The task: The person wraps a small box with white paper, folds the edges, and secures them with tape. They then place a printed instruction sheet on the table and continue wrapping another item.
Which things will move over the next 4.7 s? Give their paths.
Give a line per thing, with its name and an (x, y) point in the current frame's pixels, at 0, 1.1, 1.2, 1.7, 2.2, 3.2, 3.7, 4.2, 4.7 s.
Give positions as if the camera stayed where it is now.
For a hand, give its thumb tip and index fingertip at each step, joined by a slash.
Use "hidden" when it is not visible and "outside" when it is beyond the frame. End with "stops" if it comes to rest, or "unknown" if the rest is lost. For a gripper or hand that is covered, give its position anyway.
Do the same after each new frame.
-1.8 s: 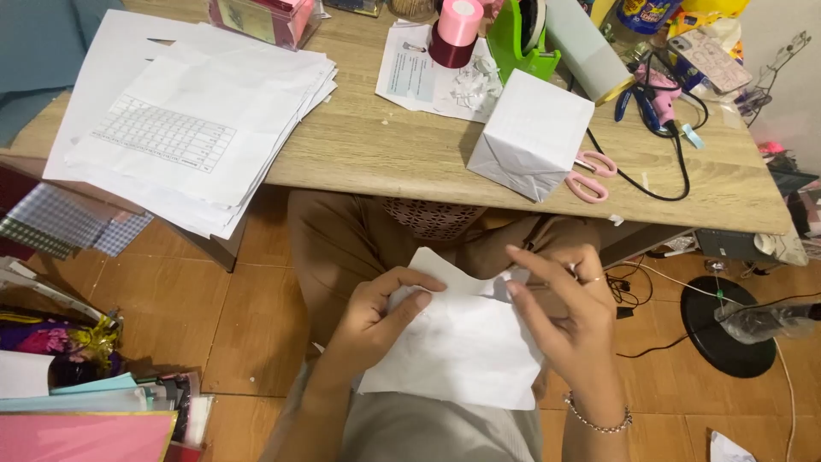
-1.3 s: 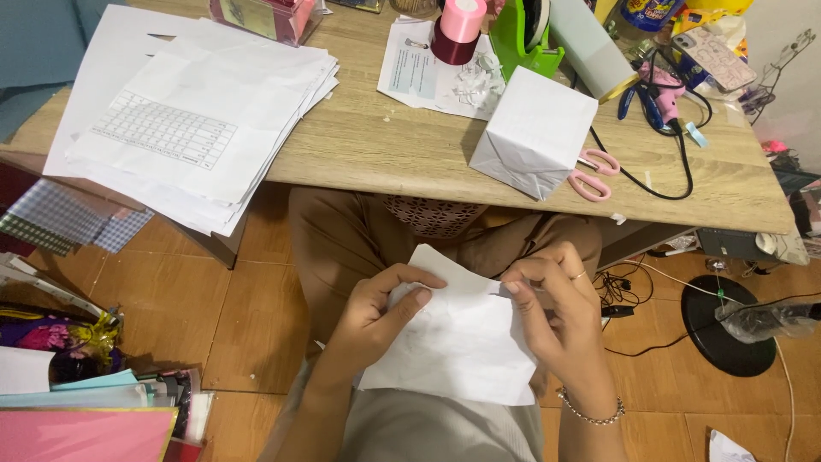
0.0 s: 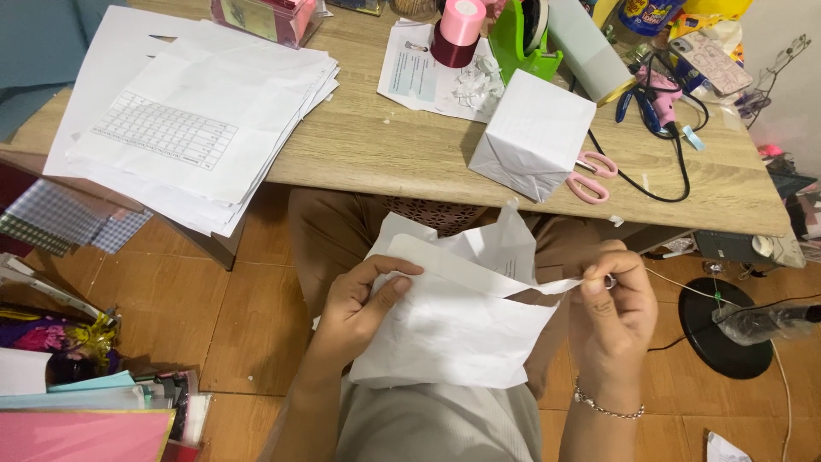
creased white paper sheet: (449, 308) (451, 321) (450, 324) (454, 337) (448, 342) (397, 305) (390, 301) (404, 305) (403, 305)
small strip of tape and torn paper: (564, 285) (579, 276) (578, 274) (589, 283) (600, 281) (630, 274) (581, 245) (578, 265) (614, 253)
left hand: (405, 278)/(418, 274) (389, 275)/(404, 274) (388, 275)/(402, 272) (395, 278)/(410, 271) (382, 277)/(399, 271) (321, 255)/(331, 248) (321, 251)/(332, 243) (338, 252)/(351, 243) (339, 255)/(350, 243)
right hand: (585, 277)/(591, 278) (618, 269)/(614, 269) (615, 265)/(611, 265) (606, 262)/(603, 257) (611, 260)/(610, 256) (651, 258)/(653, 262) (600, 264)/(613, 225) (608, 251)/(627, 246) (619, 249)/(622, 223)

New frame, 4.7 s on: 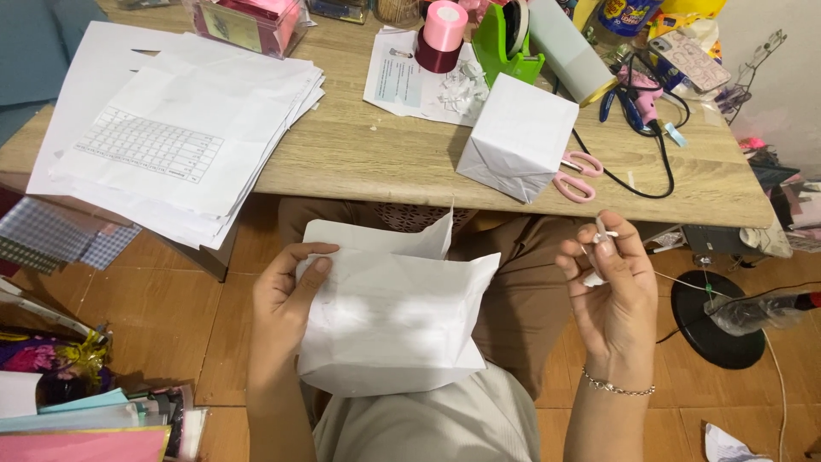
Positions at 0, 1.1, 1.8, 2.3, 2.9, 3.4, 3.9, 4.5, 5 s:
small strip of tape and torn paper: (598, 250) (630, 275) (637, 288) (598, 283) (618, 309) (612, 319) (623, 329) (611, 274) (644, 313)
right hand: (602, 247)/(605, 221) (614, 265)/(615, 258) (658, 261)/(635, 297) (596, 272)/(602, 243) (630, 279)/(633, 291) (617, 278)/(634, 269) (671, 268)/(639, 288) (603, 281)/(624, 256) (693, 279)/(638, 309)

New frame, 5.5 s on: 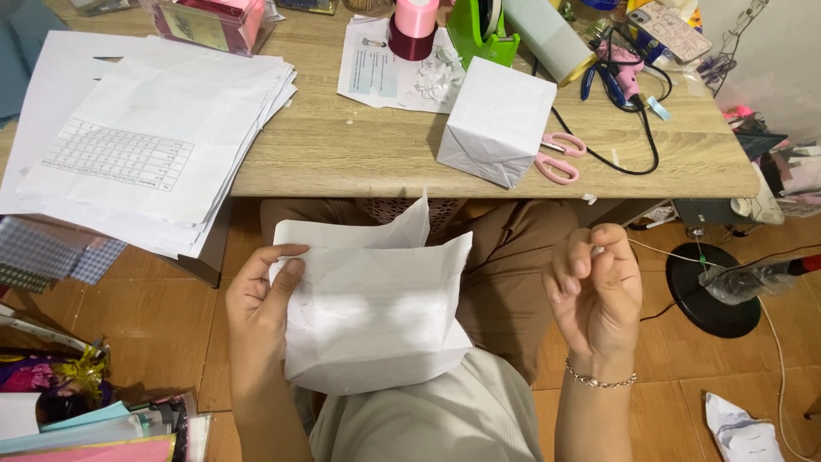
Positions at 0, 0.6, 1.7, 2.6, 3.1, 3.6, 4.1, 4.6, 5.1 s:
creased white paper sheet: (372, 307) (372, 308) (370, 307) (366, 302) (304, 259) (274, 260) (243, 263) (245, 270) (198, 295)
small strip of tape and torn paper: (599, 250) (595, 253) (606, 267) (551, 241) hidden hidden hidden hidden hidden
left hand: (296, 267)/(305, 255) (298, 266)/(307, 254) (294, 266)/(303, 255) (287, 259)/(295, 248) (232, 244)/(238, 235) (201, 242)/(211, 230) (152, 245)/(151, 218) (174, 244)/(200, 252) (157, 248)/(187, 282)
right hand: (609, 253)/(599, 236) (613, 274)/(599, 212) (605, 266)/(587, 255) (560, 264)/(561, 237) (418, 82)/(435, 76) (410, 88)/(405, 84) (407, 89)/(408, 83) (276, 81)/(283, 82) (178, 253)/(180, 228)

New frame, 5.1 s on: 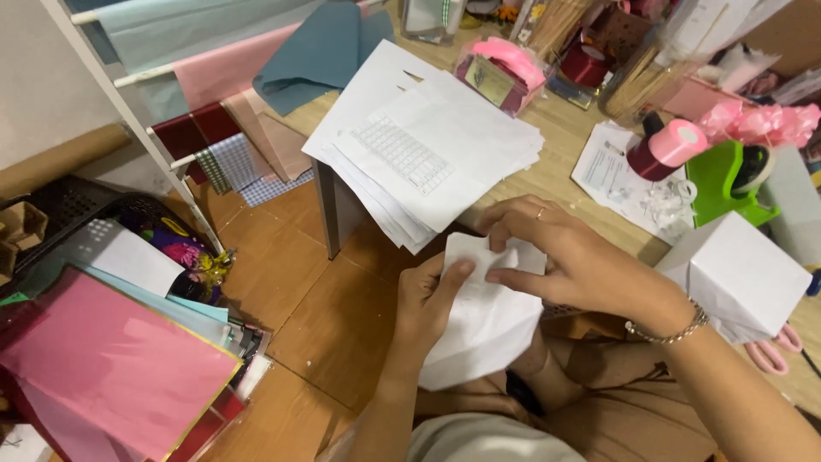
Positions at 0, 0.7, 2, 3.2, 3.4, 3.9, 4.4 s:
creased white paper sheet: (481, 312) (687, 305) (663, 268) (622, 227) (628, 219) (660, 258) (682, 279)
left hand: (471, 261)/(463, 293) (569, 355)/(564, 349) (532, 303)/(523, 285) (575, 318)/(562, 302) (590, 332)/(572, 317) (594, 359)/(581, 331) (556, 350)/(552, 321)
right hand: (493, 275)/(501, 257) (778, 249)/outside (811, 281)/outside outside/(693, 275) (645, 368)/(604, 296) (729, 300)/(729, 267) outside

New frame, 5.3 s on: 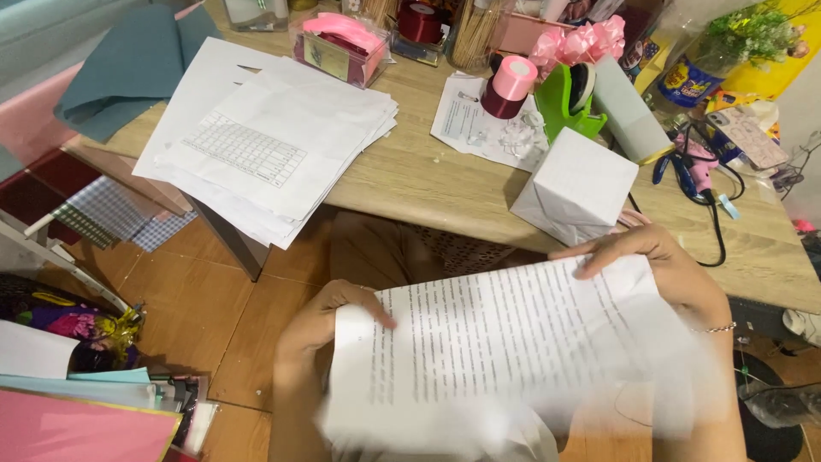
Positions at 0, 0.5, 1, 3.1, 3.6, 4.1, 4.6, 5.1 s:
creased white paper sheet: (507, 346) (528, 301) (495, 316) outside (803, 314) (579, 259) (559, 322) (428, 186)
left hand: (380, 321)/(395, 320) (387, 296)/(384, 271) (400, 279)/(410, 283) unknown
right hand: (617, 262)/(611, 241) (583, 276)/(586, 270) (624, 305)/(604, 267) outside outside (753, 387)/(742, 357) (681, 366)/(683, 338) (628, 330)/(616, 314)

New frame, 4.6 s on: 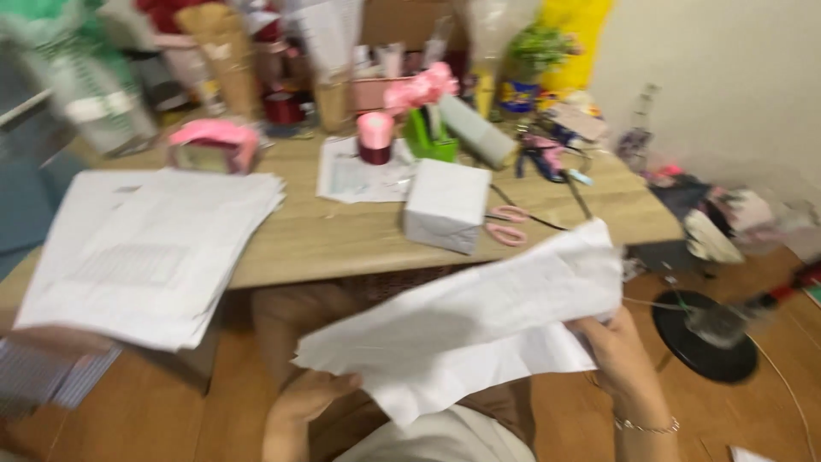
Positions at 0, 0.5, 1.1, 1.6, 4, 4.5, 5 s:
creased white paper sheet: (468, 321) (301, 245) (124, 254) (133, 228) hidden hidden (256, 135)
box wrapped in white paper: (446, 205) (446, 205) (446, 205) (446, 205) hidden hidden (394, 154)
left hand: (357, 371)/(355, 347) (190, 312)/(207, 309) (65, 318)/(74, 308) (67, 278)/(80, 284) unknown
right hand: (563, 320)/(559, 296) (514, 306)/(504, 296) (342, 215)/(336, 218) (222, 153)/(225, 131) unknown

